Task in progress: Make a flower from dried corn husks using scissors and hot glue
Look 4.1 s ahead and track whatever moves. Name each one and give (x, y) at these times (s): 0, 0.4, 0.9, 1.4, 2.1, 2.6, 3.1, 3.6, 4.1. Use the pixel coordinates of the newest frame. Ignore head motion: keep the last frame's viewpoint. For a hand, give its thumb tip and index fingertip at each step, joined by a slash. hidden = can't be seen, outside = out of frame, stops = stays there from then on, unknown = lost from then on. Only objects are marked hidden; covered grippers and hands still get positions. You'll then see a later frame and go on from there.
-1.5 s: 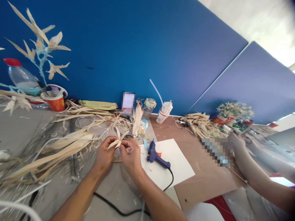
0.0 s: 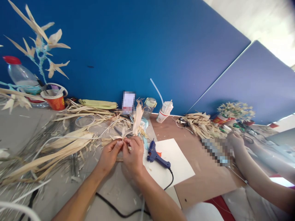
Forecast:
small corn husk flower: (123, 138) (121, 137) (116, 136) (122, 141) (121, 140) (122, 138) (122, 137) (99, 128) (106, 132)
left hand: (124, 141)/(125, 146) (124, 141)/(125, 143) (119, 139)/(120, 144) (122, 144)/(122, 149) (121, 143)/(122, 148) (122, 143)/(124, 143) (123, 141)/(121, 136) (105, 134)/(101, 132) (113, 137)/(108, 139)
right hand: (125, 141)/(123, 143) (124, 144)/(119, 141) (131, 137)/(129, 139) (126, 137)/(128, 143) (126, 138)/(129, 144) (128, 136)/(130, 142) (135, 133)/(131, 139) (136, 133)/(134, 134) (121, 158)/(121, 158)

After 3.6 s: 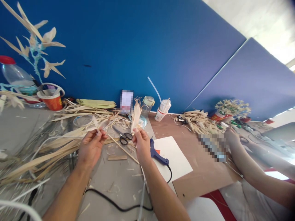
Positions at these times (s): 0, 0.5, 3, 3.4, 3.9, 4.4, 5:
small corn husk flower: (97, 128) (105, 131) (98, 136) (99, 135) (96, 137) (95, 136) (91, 136)
black-handled scissors: (122, 136) (122, 136) (122, 137) (126, 136) (132, 130) (126, 145) (124, 150)
short flat corn husk strip: (118, 158) (115, 157) (111, 137) (111, 137) (109, 137) (112, 140) (111, 142)
left hand: (103, 133)/(99, 131) (111, 136)/(107, 138) (110, 134)/(109, 136) (113, 136)/(112, 133) (112, 135)/(109, 139) (109, 134)/(105, 139) (104, 132)/(101, 137)
right hand: (134, 132)/(132, 132) (120, 157)/(119, 157) (124, 141)/(126, 138) (129, 138)/(129, 133) (130, 134)/(130, 127) (122, 150)/(121, 146) (123, 156)/(122, 154)

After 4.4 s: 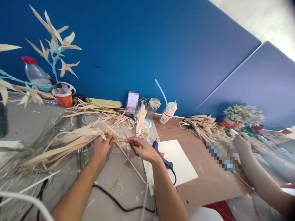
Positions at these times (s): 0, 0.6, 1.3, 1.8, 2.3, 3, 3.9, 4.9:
black-handled scissors: (131, 144) (129, 150) (128, 149) (127, 148) (126, 148) (123, 148) (122, 148) (120, 148)
left hand: (115, 132)/(111, 137) (110, 130)/(107, 135) (109, 130)/(105, 134) (110, 131)/(106, 135) (110, 131)/(107, 135) (113, 132)/(110, 136) (112, 131)/(108, 133) (112, 130)/(108, 133)
right hand: (127, 149)/(126, 145) (128, 155)/(126, 153) (128, 157)/(125, 153) (126, 156)/(125, 153) (125, 156)/(124, 154) (122, 154)/(121, 152) (119, 152)/(118, 151) (117, 153)/(118, 152)

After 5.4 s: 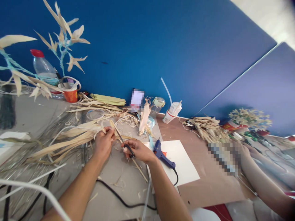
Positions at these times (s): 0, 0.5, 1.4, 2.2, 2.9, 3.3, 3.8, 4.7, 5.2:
small corn husk flower: (103, 130) (106, 130) (108, 131) (109, 130) (109, 130) (110, 130) (111, 130) (109, 130) (112, 131)
black-handled scissors: (124, 144) (126, 144) (127, 144) (127, 143) (127, 143) (127, 142) (131, 137) (149, 130) (144, 131)
short flat corn husk strip: (119, 138) (120, 134) (122, 132) (122, 133) (123, 132) (123, 133) (125, 138) (132, 135) (131, 137)
left hand: (117, 127)/(112, 129) (120, 129)/(116, 131) (123, 131)/(119, 133) (124, 132)/(119, 134) (124, 132)/(119, 134) (124, 132)/(119, 133) (125, 133)/(121, 134) (125, 133)/(122, 134) (128, 134)/(125, 135)
right hand: (122, 150)/(122, 148) (122, 148)/(121, 147) (121, 145)/(124, 135) (121, 144)/(123, 144) (121, 143)/(123, 146) (120, 144)/(124, 146) (126, 140)/(128, 137) (144, 130)/(148, 127) (139, 132)/(144, 129)

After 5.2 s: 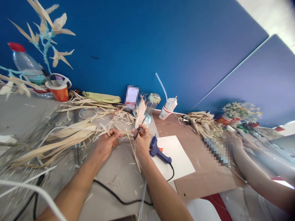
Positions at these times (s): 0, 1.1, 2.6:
small corn husk flower: (106, 130) (97, 129) (96, 129)
black-handled scissors: (140, 128) (130, 138) (127, 140)
short flat corn husk strip: (126, 134) (117, 134) (116, 134)
left hand: (123, 132)/(120, 133) (111, 126)/(109, 128) (110, 126)/(108, 128)
right hand: (134, 129)/(139, 126) (127, 142)/(125, 140) (126, 147)/(124, 143)

